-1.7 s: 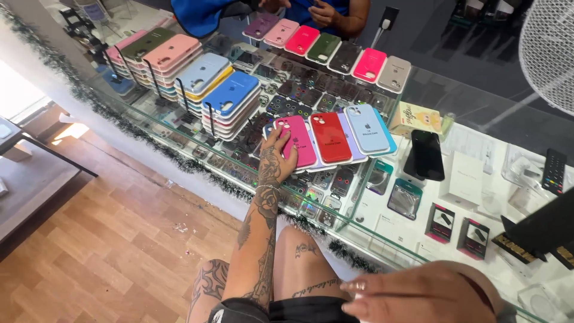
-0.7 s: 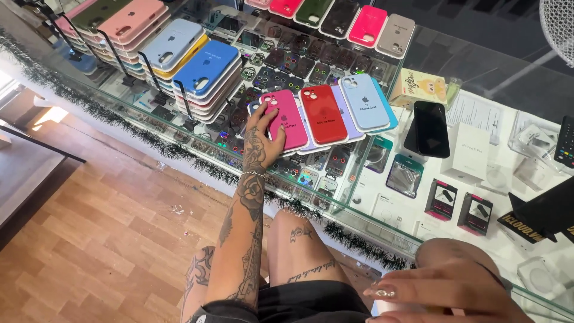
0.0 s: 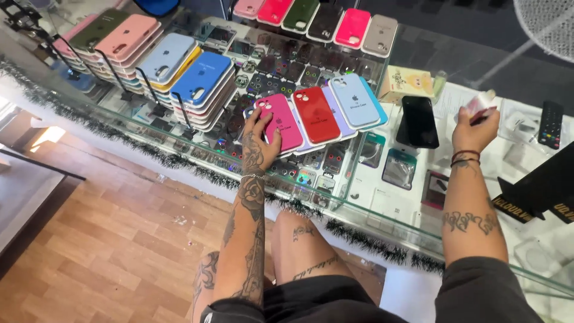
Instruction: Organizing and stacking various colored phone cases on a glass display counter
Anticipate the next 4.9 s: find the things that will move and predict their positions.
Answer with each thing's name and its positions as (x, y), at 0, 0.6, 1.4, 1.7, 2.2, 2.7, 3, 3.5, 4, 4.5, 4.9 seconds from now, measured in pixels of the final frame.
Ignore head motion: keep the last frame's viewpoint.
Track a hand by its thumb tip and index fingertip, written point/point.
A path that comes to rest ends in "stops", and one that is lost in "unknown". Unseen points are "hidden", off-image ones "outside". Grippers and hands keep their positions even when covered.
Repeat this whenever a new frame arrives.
light blue phone case: (355, 100) (355, 100) (390, 83) (395, 91) (374, 84) (343, 102) (341, 99) (341, 99) hidden hidden hidden
red phone case: (317, 115) (317, 115) (317, 115) (317, 115) (317, 115) (317, 115) (313, 116) (325, 102) (344, 102) (333, 106) (333, 106)
magenta phone case: (280, 123) (280, 123) (280, 123) (280, 123) (280, 123) (280, 123) (280, 123) (280, 123) (281, 125) (299, 125) (298, 121)
navy blue phone case: (249, 116) (249, 116) (249, 116) (249, 116) (249, 116) (249, 116) (249, 116) (249, 116) (249, 116) (249, 116) (264, 132)
left hand: (275, 131)/(271, 113) (277, 130)/(270, 115) (276, 129)/(269, 114) (277, 129)/(270, 113) (284, 129)/(270, 112) (287, 130)/(269, 113) (290, 133)/(271, 112) (289, 134)/(268, 110) (280, 125)/(266, 107) (285, 135)/(275, 104) (284, 137)/(260, 102)
right hand: (463, 107)/(477, 116) (389, 111)/(415, 89) (378, 101)/(423, 72) (386, 105)/(417, 79) (374, 102)/(398, 73) (341, 119)/(357, 93) (308, 142)/(326, 101) (327, 127)/(360, 85) (335, 126)/(355, 93) (286, 156)/(303, 116) (298, 144)/(309, 108)

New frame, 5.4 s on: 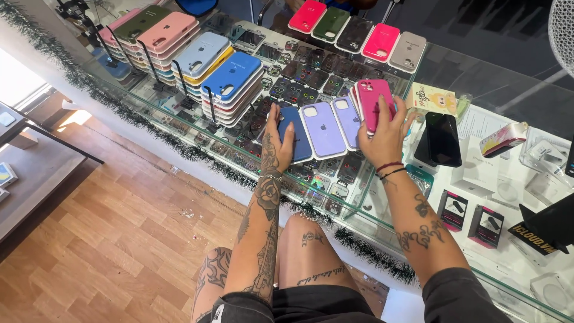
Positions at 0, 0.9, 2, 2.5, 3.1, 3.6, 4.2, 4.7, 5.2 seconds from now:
magenta phone case: (378, 105) (377, 103) (377, 103) (369, 100) (324, 115) (312, 117) (326, 110) (340, 103) (380, 188)
navy blue phone case: (295, 135) (301, 150) (392, 102) (392, 99) (345, 111) (328, 114) (343, 107) (361, 98) (399, 184)
lavender phone case: (323, 129) (323, 129) (323, 129) (323, 129) (318, 140) (318, 148) (298, 127) (288, 140) (288, 140)
lavender phone case: (349, 123) (349, 123) (349, 123) (349, 123) (349, 123) (349, 123) (383, 118) stops
left hand: (291, 125)/(274, 104) (279, 119)/(271, 106) (281, 122)/(289, 118) (283, 122)/(288, 118) (319, 150)/(302, 116) (332, 164)/(310, 120) (299, 135)/(292, 128) (330, 155)/(333, 133) (337, 151)/(325, 130)
right hand: (361, 125)/(376, 99) (295, 173)/(296, 141) (384, 113)/(408, 91) (381, 128)/(417, 90) (342, 143)/(360, 108) (324, 143)/(342, 112) (336, 135)/(358, 106) (352, 125)/(381, 95) (401, 213)/(423, 177)

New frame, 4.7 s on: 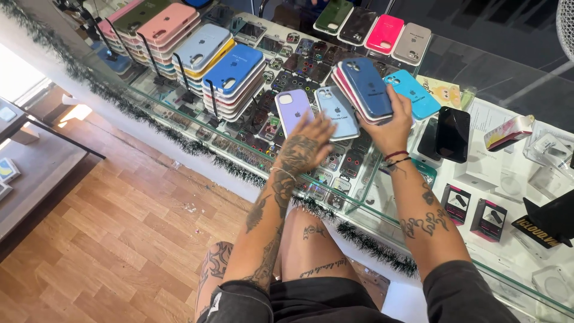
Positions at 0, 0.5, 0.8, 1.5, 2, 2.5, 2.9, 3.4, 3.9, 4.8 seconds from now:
light blue phone case: (337, 113) (331, 115) (331, 120) (332, 149) stops
magenta phone case: (348, 92) (387, 180) (393, 189) (434, 190) (434, 190) (453, 183) (470, 209) hidden hidden (480, 208)
navy blue phone case: (368, 88) (406, 175) (412, 182) (379, 154) (368, 157) stops
turquoise phone case: (413, 95) (413, 95) (413, 95) (413, 95) (413, 95) (413, 95) (413, 95) (412, 93) (409, 92) (423, 185)
left hand: (335, 147)/(338, 124) (342, 142)/(330, 121) (335, 150)/(323, 128) (332, 171)/(321, 150) (331, 177)/(320, 155) (332, 182)/(320, 156) (330, 184)/(321, 153) (264, 250)/(260, 234) (261, 242)/(260, 242) (255, 159)/(247, 146)
right hand: (358, 116)/(389, 85) (407, 206)/(430, 169) (404, 217)/(434, 180) (362, 177)/(382, 160) (368, 196)/(376, 173) (438, 202)/(468, 182) (464, 230)/(488, 206) (416, 111)/(424, 96) (403, 104)/(427, 89) (338, 187)/(350, 161)

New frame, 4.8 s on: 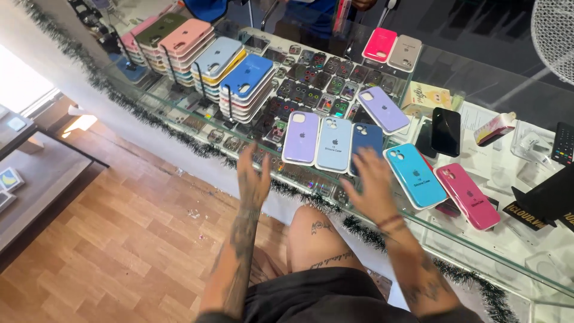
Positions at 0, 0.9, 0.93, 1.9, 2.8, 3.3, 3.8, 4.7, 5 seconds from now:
light blue phone case: (335, 144) (366, 147) (374, 150) outside (321, 290) (318, 292) (313, 297) (304, 287) (293, 292)
black metal display hook: hidden (263, 245) (260, 250) (255, 279) (254, 289) (285, 292) (279, 287) (291, 277) (279, 270)
left hand: (265, 156)/(257, 145) (264, 258)/(265, 250) (262, 260)/(262, 252) (236, 268)/(242, 265) (215, 290)/(219, 269) (236, 288)/(266, 273) (268, 286)/(260, 259) (273, 285)/(268, 257) (282, 285)/(256, 254)
right hand: (342, 180)/(352, 156) (374, 173)/(384, 163) (383, 176)/(395, 167) outside (326, 322)/(321, 281) (325, 321)/(320, 283) outside/(314, 287) (305, 310)/(305, 273) (314, 283)/(307, 255)

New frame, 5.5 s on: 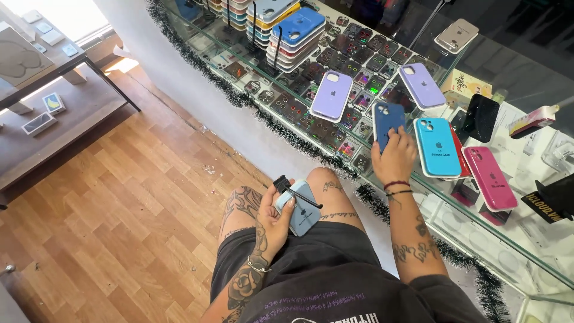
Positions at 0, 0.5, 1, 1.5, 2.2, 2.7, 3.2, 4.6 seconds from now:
light blue phone case: (300, 208) (300, 210) (295, 205) (276, 199) (278, 193) (278, 191) (279, 189) (273, 198)
navy blue phone case: (389, 124) (365, 124) (374, 181) (347, 230) (345, 214) (334, 215) (340, 218) (296, 212)
black metal display hook: (299, 195) (302, 196) (296, 188) (285, 184) (295, 188) (299, 185) (300, 183) (287, 186)
left hand: (292, 198)/(281, 177) (293, 200)/(282, 180) (288, 195)/(276, 176) (273, 194)/(255, 174) (279, 196)/(258, 175) (280, 195)/(259, 173) (281, 194)/(260, 173) (283, 200)/(270, 182)
right hand: (376, 142)/(393, 131) (354, 143)/(383, 108) (388, 181)/(357, 145) (335, 254)/(323, 193) (326, 231)/(341, 178) (324, 229)/(334, 178) (331, 230)/(333, 177) (411, 158)/(443, 137)

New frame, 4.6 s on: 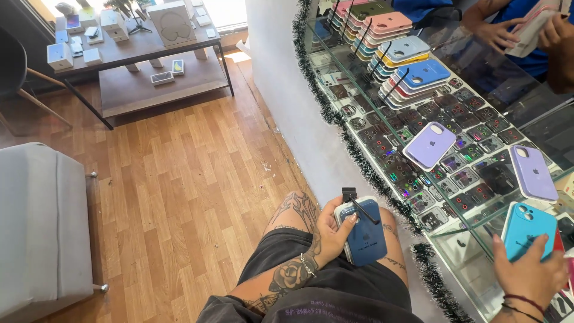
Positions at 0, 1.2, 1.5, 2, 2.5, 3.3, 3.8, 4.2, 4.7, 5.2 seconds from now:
light blue phone case: (343, 212) (350, 208) (350, 202) (357, 212) (357, 218) (358, 215) (357, 212) (348, 202) (363, 212) (371, 216)
red phone case: (561, 247) (561, 247) (561, 247) (561, 247) (561, 247) (509, 212) (511, 220) (425, 247) (400, 241) (392, 241)
navy blue phone case: (363, 233) (362, 224) (355, 208) (362, 221) (361, 227) (360, 222) (360, 221) (353, 211) (366, 220) (371, 226)
turquoise phone case: (528, 235) (435, 252) (408, 255) (385, 239) (377, 229) (378, 232) (378, 229) (367, 214) (376, 223) (377, 234)
black metal display hook: (361, 207) (377, 214) (374, 208) (386, 223) (381, 227) (374, 225) (377, 223) (370, 211) (384, 225) (390, 236)
left hand: (353, 217)/(345, 197) (360, 216)/(349, 197) (359, 212)/(342, 190) (364, 223)/(351, 199) (375, 240)/(359, 204) (369, 233)/(352, 201) (368, 230)/(350, 197) (363, 217)/(339, 188) (372, 234)/(352, 199) (366, 238)/(361, 206)
right hand: (498, 240)/(545, 234) (432, 262)/(453, 211) (388, 260)/(410, 216) (363, 257)/(388, 215) (356, 249)/(389, 208) (484, 221)/(521, 207) (480, 216)/(529, 193) (396, 270)/(405, 219) (367, 253)/(393, 212) (361, 240)/(391, 206)

